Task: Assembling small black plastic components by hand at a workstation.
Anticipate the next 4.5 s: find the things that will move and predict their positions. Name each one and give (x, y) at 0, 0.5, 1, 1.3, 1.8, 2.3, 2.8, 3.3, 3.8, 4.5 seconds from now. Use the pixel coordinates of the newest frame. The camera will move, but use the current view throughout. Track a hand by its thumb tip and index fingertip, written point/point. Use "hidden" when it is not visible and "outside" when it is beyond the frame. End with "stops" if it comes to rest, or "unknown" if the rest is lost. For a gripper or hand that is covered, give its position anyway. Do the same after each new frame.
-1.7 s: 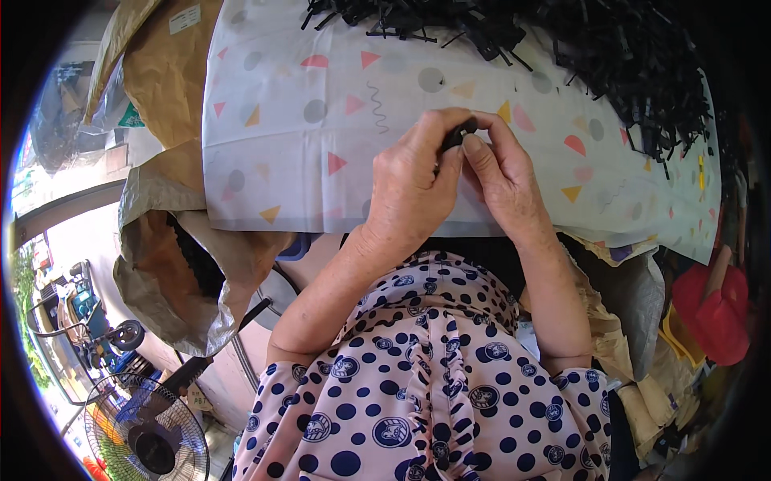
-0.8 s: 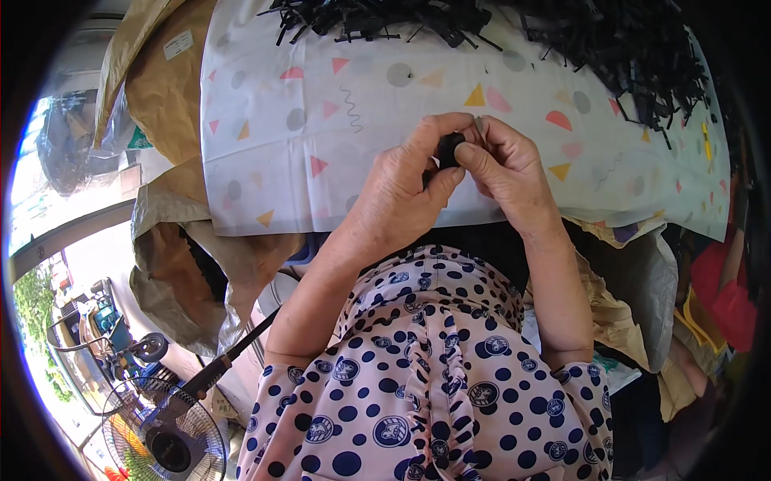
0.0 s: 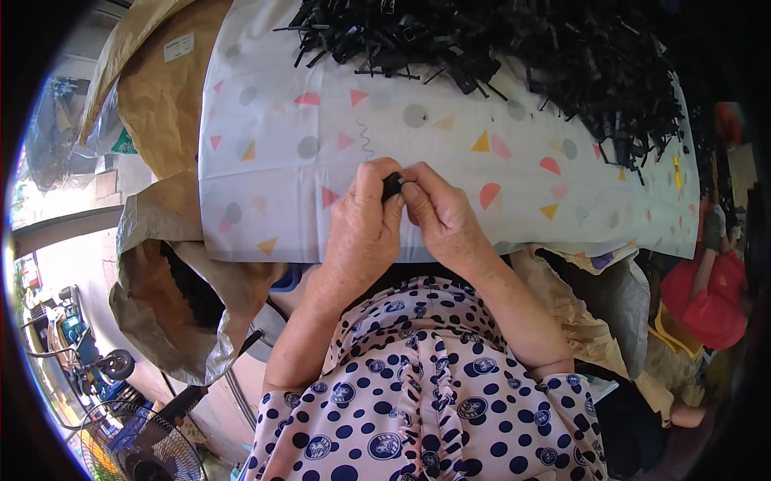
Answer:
pile of black plastic parts: (518, 48) (518, 48) (518, 48) (518, 22) (504, 30) (497, 51) (482, 73) (493, 65) stops
small black plastic clip: hidden hidden hidden hidden hidden hidden hidden (443, 197) (443, 197) (469, 184)
left hand: (398, 196)/(393, 173) (148, 281)/(134, 267) outside outside (444, 25)/(424, 0) (347, 97)/(346, 86) (309, 164)/(287, 121) (313, 197)/(296, 169) outside outside
right hand: (404, 186)/(398, 188) (480, 177)/(474, 174) (632, 59)/(632, 49) (592, 21)/(588, 12) (543, 54)/(533, 29) (520, 100)/(519, 78) (516, 142)/(523, 108) (492, 159)/(487, 133) (475, 211)/(472, 189) (475, 219)/(480, 222)

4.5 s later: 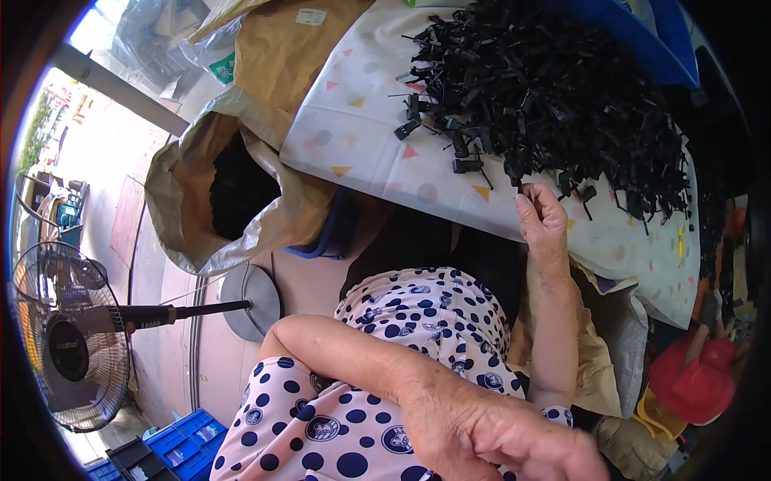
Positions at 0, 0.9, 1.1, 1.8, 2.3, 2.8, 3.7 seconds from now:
small black plastic clip: (516, 170) (483, 198) (449, 225) (443, 244) (447, 247) (441, 225) (444, 237)
left hand: outside (471, 259)/(453, 197) (447, 241)/(457, 201) (451, 256)/(450, 237) (442, 252)/(446, 235) (441, 226)/(449, 203) (437, 251)/(448, 222)
right hand: (514, 198)/(517, 202) (486, 230)/(487, 228) (463, 249)/(462, 241) (458, 252)/(452, 253) (452, 250)/(447, 249) (471, 246)/(463, 238) (461, 239)/(446, 230)

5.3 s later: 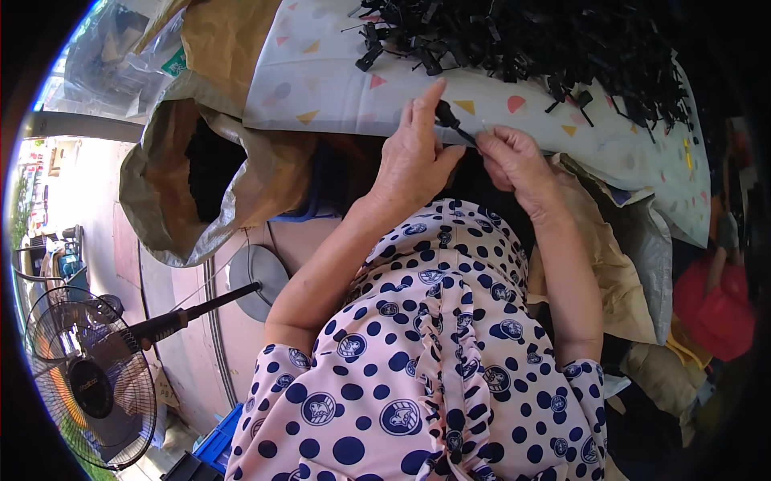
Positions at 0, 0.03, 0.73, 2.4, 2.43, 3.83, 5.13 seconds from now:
small black plastic clip: (447, 115) (447, 120) (429, 155) (414, 161) (412, 159) (419, 178) hidden
left hand: (446, 146)/(434, 92) (449, 151)/(439, 91) (431, 170)/(431, 131) (407, 157)/(419, 133) (407, 157)/(419, 134) (424, 190)/(421, 163) (439, 133)/(457, 120)
right hand: (480, 130)/(486, 147) (475, 136)/(481, 152) (452, 149)/(431, 153) (451, 159)/(444, 151) (451, 158)/(444, 150) (430, 180)/(426, 180) (475, 167)/(474, 156)

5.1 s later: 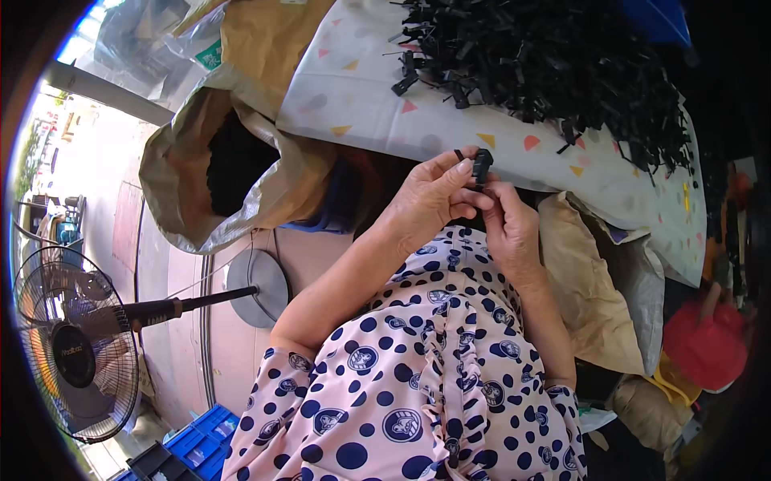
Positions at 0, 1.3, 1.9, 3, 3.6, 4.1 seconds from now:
small black plastic clip: (481, 167) (439, 168) (455, 199) (422, 179) (423, 195) (425, 210)
small black plastic clip: hidden hidden hidden hidden (467, 99) (466, 190)
left hand: (461, 160)/(477, 151) (443, 179)/(444, 152) (453, 201)/(463, 176) (429, 185)/(425, 175) (402, 160)/(410, 158) (458, 175)/(475, 178)
right hand: (489, 195)/(489, 185) (471, 189)/(465, 179) (467, 192)/(464, 192) (446, 164)/(452, 160) (471, 111)/(476, 96) (490, 191)/(479, 171)

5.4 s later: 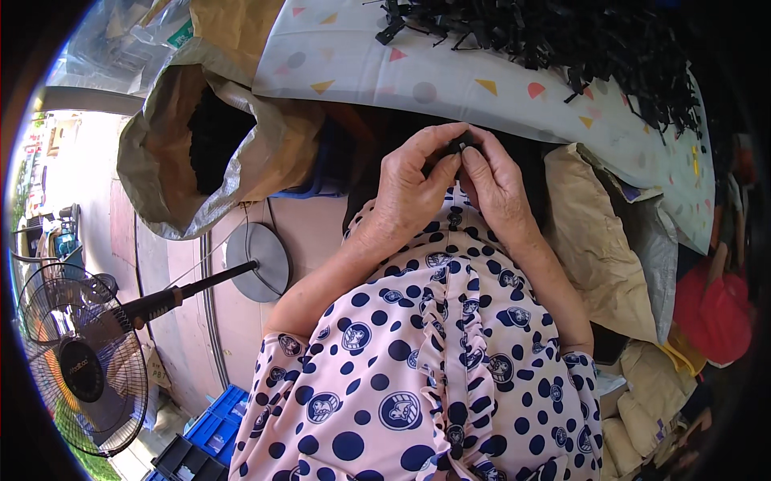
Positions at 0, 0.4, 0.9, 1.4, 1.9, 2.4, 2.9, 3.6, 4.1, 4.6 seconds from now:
small black plastic clip: (455, 147) (446, 149) (460, 146) (432, 129) (454, 150) (446, 153) (416, 131) hidden hidden hidden
small black plastic clip: hidden hidden hidden hidden hidden hidden hidden (480, 50) (483, 60) (466, 60)
left hand: (455, 159)/(462, 128) (450, 158)/(456, 130) (455, 155)/(468, 129) (431, 135)/(427, 105) (454, 160)/(458, 131) (455, 169)/(455, 139) (421, 143)/(418, 118) (315, 87)/(308, 62) (468, 72)/(461, 69) (467, 65)/(461, 51)
right hand: (467, 151)/(456, 134) (462, 145)/(448, 131) (466, 142)/(452, 129) (462, 147)/(454, 139) (465, 144)/(462, 144) (464, 157)/(455, 162) (427, 132)/(419, 134) (491, 69)/(493, 57) (496, 83)/(495, 70) (490, 78)/(486, 67)

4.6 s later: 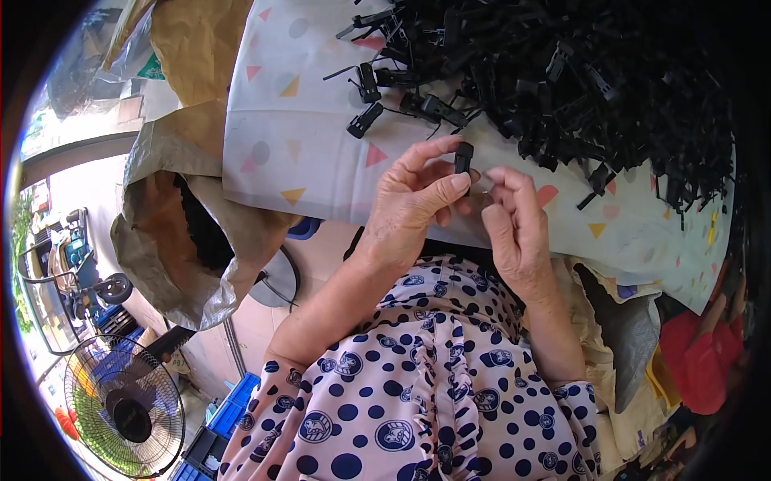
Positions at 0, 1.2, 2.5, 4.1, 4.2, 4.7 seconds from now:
small black plastic clip: (463, 162) (463, 169) (457, 180) (480, 208) (478, 204) hidden
left hand: (461, 178)/(459, 141) (458, 180)/(467, 147) (463, 202)/(470, 162) (529, 221)/(534, 177) (524, 214)/(530, 174) (506, 194)/(531, 165)
right hand: (487, 201)/(486, 175) (475, 175)/(463, 145) (480, 190)/(469, 196) (546, 199)/(527, 182) (543, 201)/(523, 177) (524, 189)/(520, 169)

